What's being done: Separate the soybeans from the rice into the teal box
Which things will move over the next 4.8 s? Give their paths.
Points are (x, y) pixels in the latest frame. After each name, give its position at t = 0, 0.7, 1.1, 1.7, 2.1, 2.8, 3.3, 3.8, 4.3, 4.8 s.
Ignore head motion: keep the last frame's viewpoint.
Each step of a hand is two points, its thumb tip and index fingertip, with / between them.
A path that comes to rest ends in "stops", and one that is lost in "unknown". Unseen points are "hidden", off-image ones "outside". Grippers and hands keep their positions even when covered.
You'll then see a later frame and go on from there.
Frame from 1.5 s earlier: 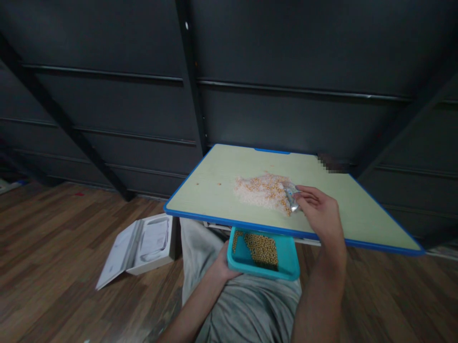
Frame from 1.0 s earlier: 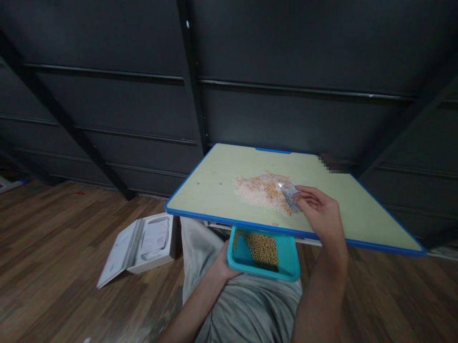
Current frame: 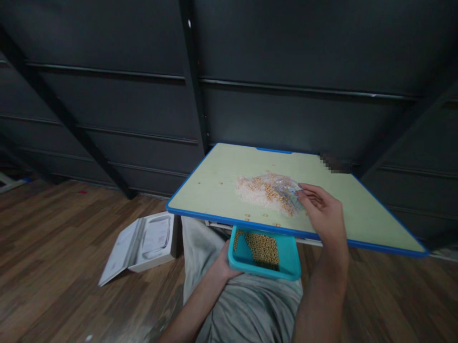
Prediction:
clear plastic protractor: (290, 194) (280, 198) (268, 204) (255, 207) (246, 213) (266, 213) (269, 204) (272, 192) (280, 194) (258, 203)
right hand: (297, 193)/(297, 188) (289, 197)/(286, 192) (280, 201)/(274, 196) (267, 206)/(260, 202) (256, 212)/(250, 209) (277, 211)/(273, 209) (281, 203)/(276, 201) (287, 193)/(283, 191) (292, 194)/(288, 191) (271, 202)/(265, 199)

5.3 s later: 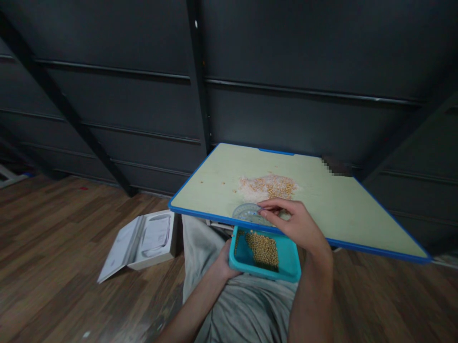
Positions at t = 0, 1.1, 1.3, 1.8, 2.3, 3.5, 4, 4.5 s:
clear plastic protractor: (250, 213) (267, 214) (266, 216) (289, 202) (293, 205) (277, 212) (272, 212) (266, 212)
right hand: (262, 213)/(256, 210) (279, 212)/(275, 210) (277, 215)/(273, 212) (302, 205)/(301, 202) (305, 206)/(304, 204) (290, 211)/(287, 208) (283, 210)/(279, 207) (277, 210)/(274, 208)

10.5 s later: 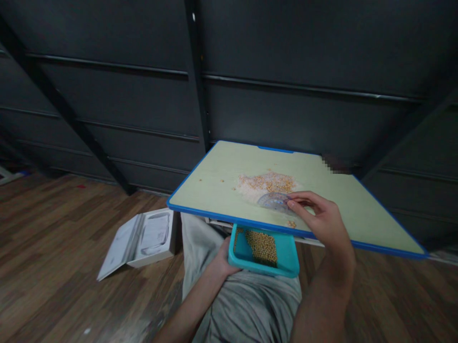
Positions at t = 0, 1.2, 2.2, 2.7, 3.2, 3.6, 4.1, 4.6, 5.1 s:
clear plastic protractor: (275, 202) (283, 199) (278, 209) (276, 216) (304, 207) (288, 208) (284, 216) (283, 217) (300, 223)
right hand: (288, 202)/(287, 199) (295, 199)/(293, 197) (290, 207)/(287, 205) (288, 214)/(287, 212) (313, 207)/(316, 206) (302, 208)/(303, 206) (296, 214)/(295, 212) (295, 214)/(294, 213) (314, 222)/(313, 222)

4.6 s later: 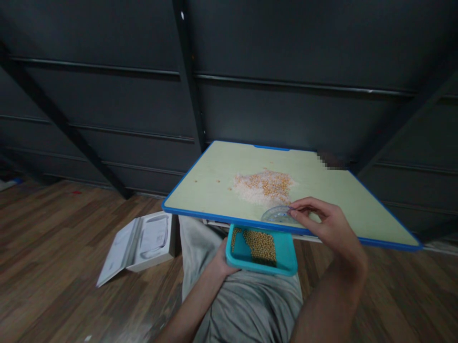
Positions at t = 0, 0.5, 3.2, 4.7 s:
clear plastic protractor: (279, 215) (296, 221) (275, 189) (277, 197)
right hand: (291, 212)/(290, 211) (310, 219)/(309, 219) (286, 190)/(284, 187) (289, 196)/(286, 194)

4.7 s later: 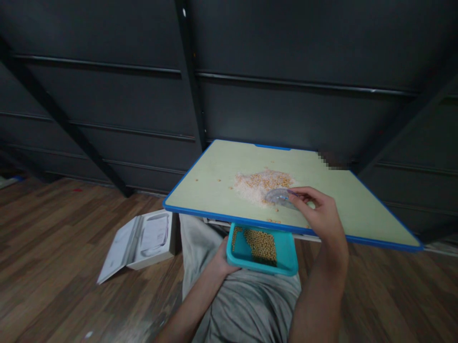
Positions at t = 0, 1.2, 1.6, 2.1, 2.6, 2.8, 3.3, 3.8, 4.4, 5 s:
clear plastic protractor: (278, 196) (270, 207) (266, 197) (272, 195) (268, 202) (268, 200) (267, 201) (267, 204) (266, 208) (266, 210)
right hand: (291, 196)/(288, 193) (281, 206)/(278, 205) (278, 197)/(275, 195) (285, 196)/(283, 193) (281, 201)/(278, 199) (280, 200)/(278, 198) (279, 201)/(275, 199) (279, 203)/(275, 202) (278, 206)/(275, 205) (278, 209)/(276, 207)

